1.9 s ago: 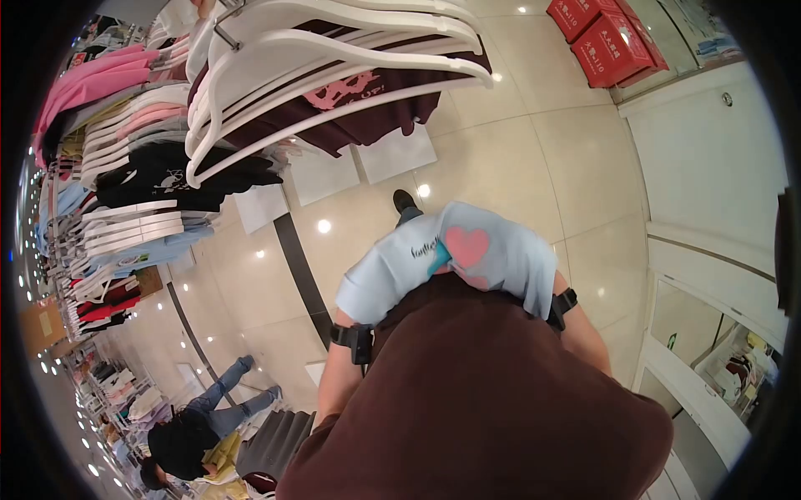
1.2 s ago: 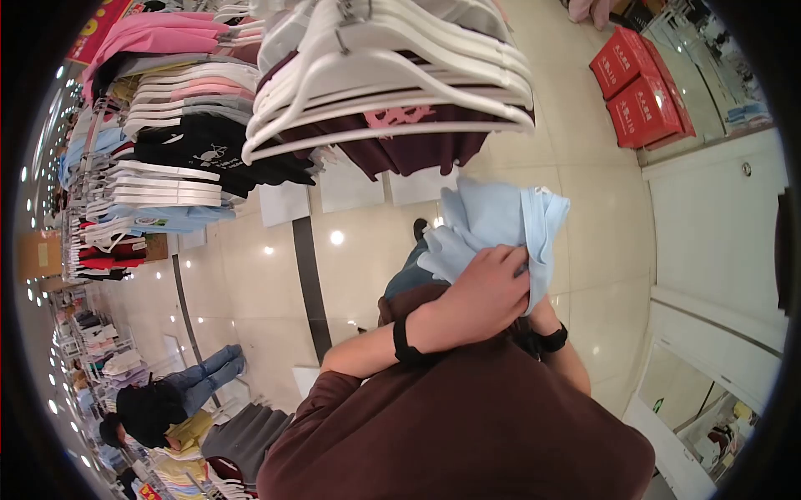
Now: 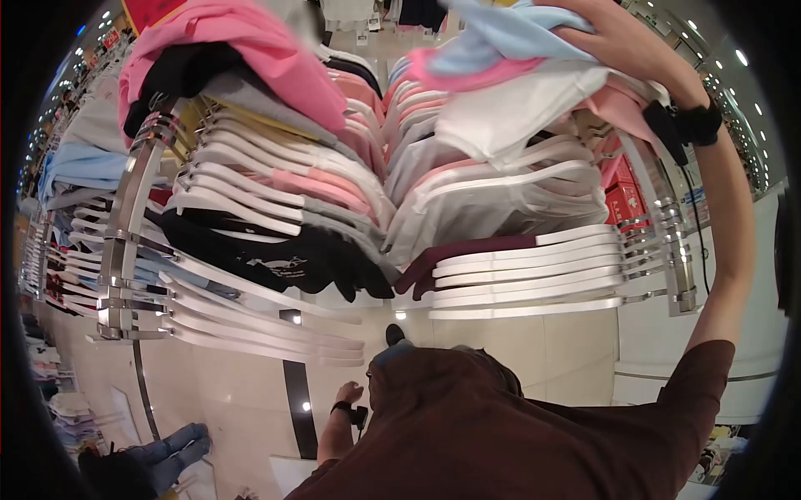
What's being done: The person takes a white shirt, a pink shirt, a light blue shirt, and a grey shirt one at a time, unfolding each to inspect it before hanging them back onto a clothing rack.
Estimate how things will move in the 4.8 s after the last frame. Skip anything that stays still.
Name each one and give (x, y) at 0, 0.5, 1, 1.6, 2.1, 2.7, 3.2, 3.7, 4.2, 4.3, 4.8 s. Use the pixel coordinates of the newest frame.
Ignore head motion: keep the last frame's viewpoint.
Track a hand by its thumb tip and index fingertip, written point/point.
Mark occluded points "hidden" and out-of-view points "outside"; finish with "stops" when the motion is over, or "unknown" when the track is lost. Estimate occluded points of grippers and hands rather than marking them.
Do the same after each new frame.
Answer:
light blue T-shirt with pink heart print: (507, 35) (552, 25) stops
light grey printed T-shirt: hidden hidden hidden hidden hidden hidden hidden (48, 203) (48, 203) (48, 203) (54, 175)
left hand: (361, 388)/(357, 384) (350, 342)/(346, 342) (340, 412)/(336, 407) (322, 442)/(324, 438) (278, 447)/(288, 447) (232, 430)/(250, 438) (111, 338)/(116, 331) (60, 239)/(54, 225) (59, 254)/(59, 249) (52, 226)/(51, 217) (42, 161)/(49, 149)
right hand: (566, 34)/(545, 4) (635, 30)/(619, 4) (581, 337)/(576, 337) (451, 387)/(454, 384) (326, 387)/(334, 380) (279, 366)/(289, 362) (273, 349)/(283, 353) (237, 365)/(245, 367) (242, 404)/(253, 408) (237, 393)/(248, 396) (255, 401)/(264, 402)

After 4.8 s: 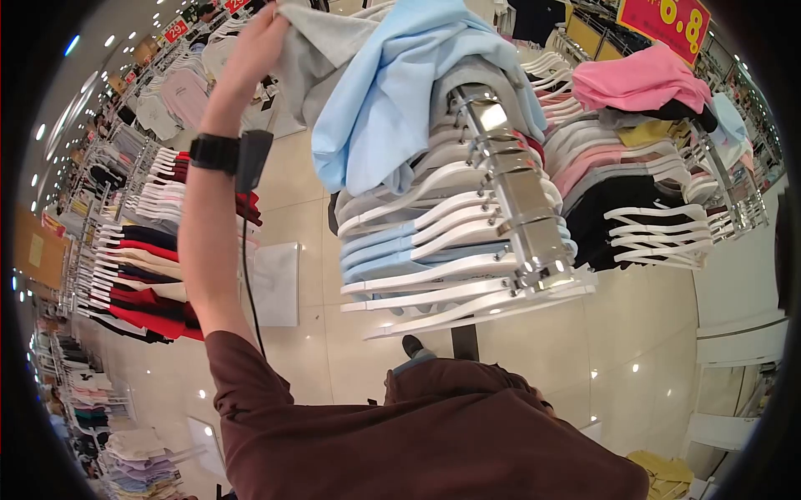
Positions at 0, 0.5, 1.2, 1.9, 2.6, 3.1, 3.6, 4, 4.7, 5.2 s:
light grey printed T-shirt: (319, 56) (285, 158) (273, 440) (427, 434) (498, 401) (509, 370) (489, 369) (471, 372) (430, 373) (393, 372)

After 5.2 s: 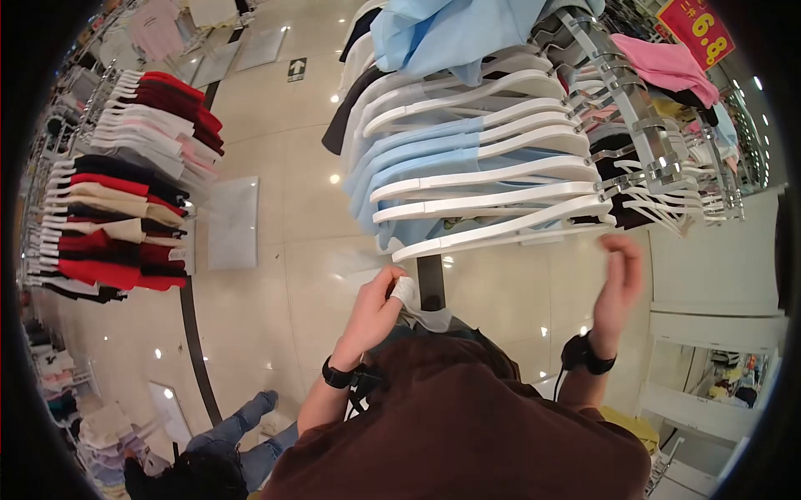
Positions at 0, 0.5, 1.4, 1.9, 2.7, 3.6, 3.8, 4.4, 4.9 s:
light grey printed T-shirt: (416, 302) (409, 301) (433, 298) (430, 293) (502, 296) (528, 309) (499, 303) (497, 299) (508, 313)
white hanger with metal hook: (494, 87) (494, 87) (530, 85) (684, 153) (585, 259) (518, 302) (494, 309) (513, 272) (512, 252)
left hand: (405, 287)/(406, 282) (410, 293)/(411, 291) (435, 292)/(433, 289) (419, 289)/(422, 279) (496, 297)/(492, 297) (501, 319)/(496, 307) (471, 307)/(466, 294) (477, 292)/(472, 284) (513, 318)/(503, 302)
right hand: (602, 256)/(598, 243) (613, 184)/(599, 165) (591, 121)/(572, 98) (690, 169)/(688, 157) (644, 272)/(617, 290) (585, 252)/(557, 277) (553, 268)/(531, 284) (560, 261)/(547, 273) (551, 261)/(545, 277)

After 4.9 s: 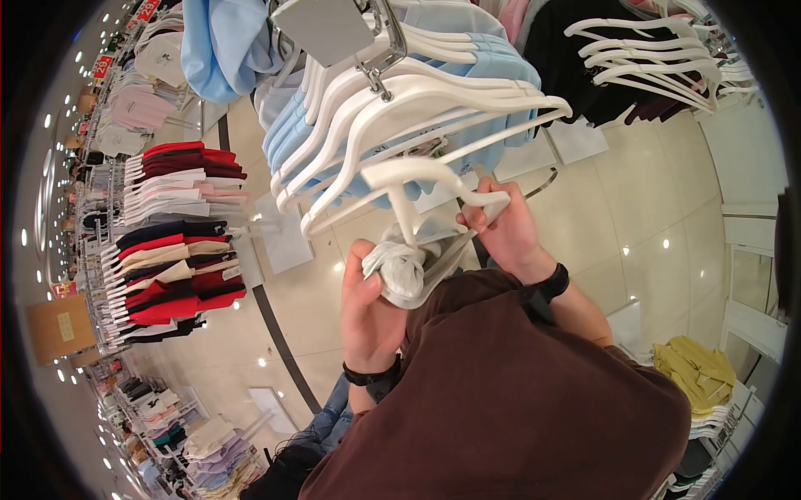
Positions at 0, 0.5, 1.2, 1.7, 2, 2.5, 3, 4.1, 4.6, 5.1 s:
light grey printed T-shirt: (413, 262) (417, 256) (428, 236) (439, 251) (423, 240) (440, 232) (424, 240) (418, 248) (419, 245) (439, 250)
white hanger with metal hook: (438, 187) (503, 258) (567, 159) (464, 214) (453, 234) (474, 239) (459, 236) (457, 239) (456, 249) (475, 253)
left hand: (372, 273)/(377, 256) (378, 270)/(374, 256) (394, 243)/(385, 235) (401, 248)/(399, 230) (352, 269)/(357, 246) (402, 252)/(404, 232) (378, 268)/(378, 251) (382, 248)/(393, 230) (371, 292)/(392, 259) (422, 264)/(429, 236)
right hand: (497, 183)/(489, 204) (531, 171)/(528, 206) (592, 164)/(576, 190) (537, 166)/(522, 192) (517, 174)/(510, 197) (509, 169)/(510, 195) (518, 169)/(508, 190) (505, 174)/(495, 201) (509, 175)/(476, 189) (498, 170)/(463, 171)

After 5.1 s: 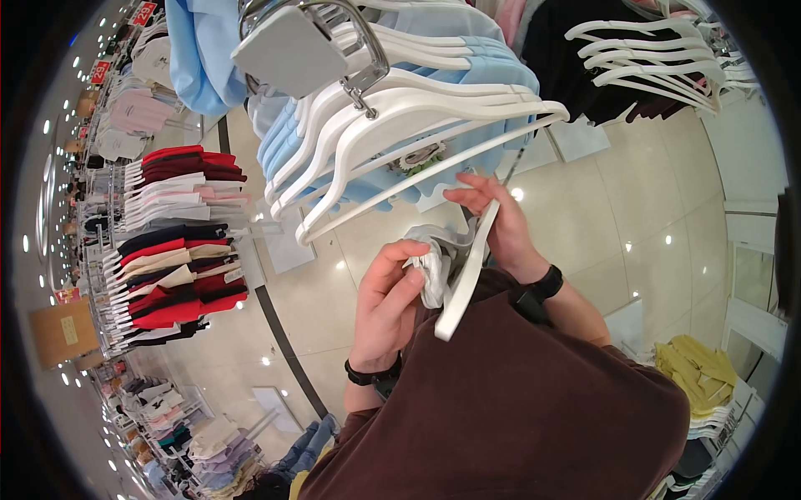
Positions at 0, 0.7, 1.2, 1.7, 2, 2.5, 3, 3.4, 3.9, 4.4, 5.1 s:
light grey printed T-shirt: (436, 260) (439, 239) (446, 230) (446, 229) (451, 233) (444, 232) (446, 234) (441, 232) (432, 247) (437, 241) (436, 217)
white hanger with metal hook: (473, 260) (471, 232) (473, 220) (471, 219) (472, 220) (459, 222) (454, 227) (440, 211) (429, 206) (460, 181) (480, 103)
left hand: (418, 277)/(425, 250) (397, 274)/(393, 255) (386, 243)/(388, 229) (387, 246)/(390, 233) (394, 253)/(394, 246) (408, 246)/(403, 245) (404, 250)/(390, 229) (386, 267)/(373, 266) (341, 267)/(327, 265) (329, 272)/(310, 260) (438, 279)/(430, 250)
right hand: (497, 177)/(460, 177) (525, 167)/(495, 183) (526, 169)/(509, 180) (526, 171)/(510, 173) (527, 173)/(513, 171) (472, 204)/(467, 171) (465, 218)/(449, 178) (498, 231)/(482, 179) (534, 193)/(531, 185) (575, 168)/(578, 168) (582, 163)/(586, 176)

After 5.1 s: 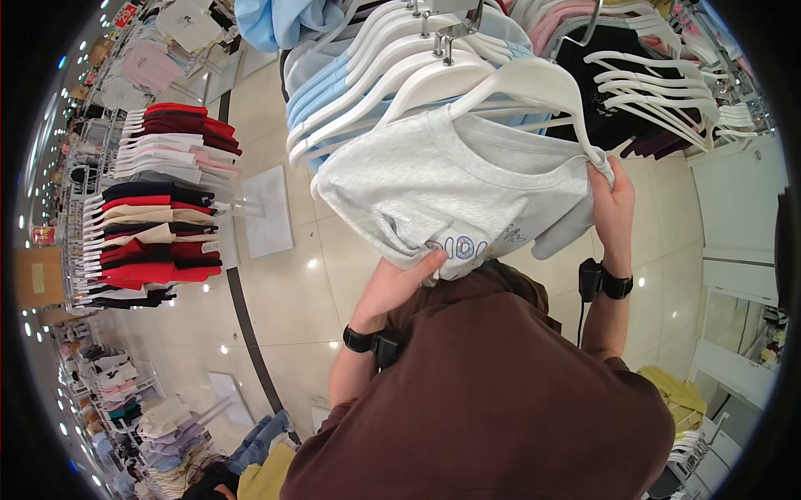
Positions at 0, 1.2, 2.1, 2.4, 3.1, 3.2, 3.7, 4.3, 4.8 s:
light grey printed T-shirt: (451, 194) (454, 189) (504, 193) (540, 209) (588, 200) (587, 198) (574, 189) (542, 148) (548, 158)
white hanger with metal hook: (507, 100) (521, 105) (572, 130) (576, 183) (596, 184) (595, 181) (580, 158) (551, 123) (540, 121)
bunch of light blue T-shirts on white hangers: (413, 81) (413, 81) (413, 81) (413, 81) (487, 73) (490, 69) (465, 59) (445, 23) (425, 33)
left hand: (444, 254)/(437, 228) (459, 249)/(447, 224) (515, 244)/(501, 213) (474, 205)/(446, 165) (418, 119)/(422, 106) (414, 118)/(421, 104) (381, 104)/(397, 86) (358, 52)/(385, 33) (359, 84)/(390, 63)
right hand: (589, 165)/(591, 177) (592, 170)/(593, 185) (629, 182)/(631, 191) (645, 215)/(647, 218) (657, 230)/(653, 232) (656, 225)/(650, 228) (642, 198)/(638, 202) (610, 159)/(596, 152) (602, 162)/(592, 154)

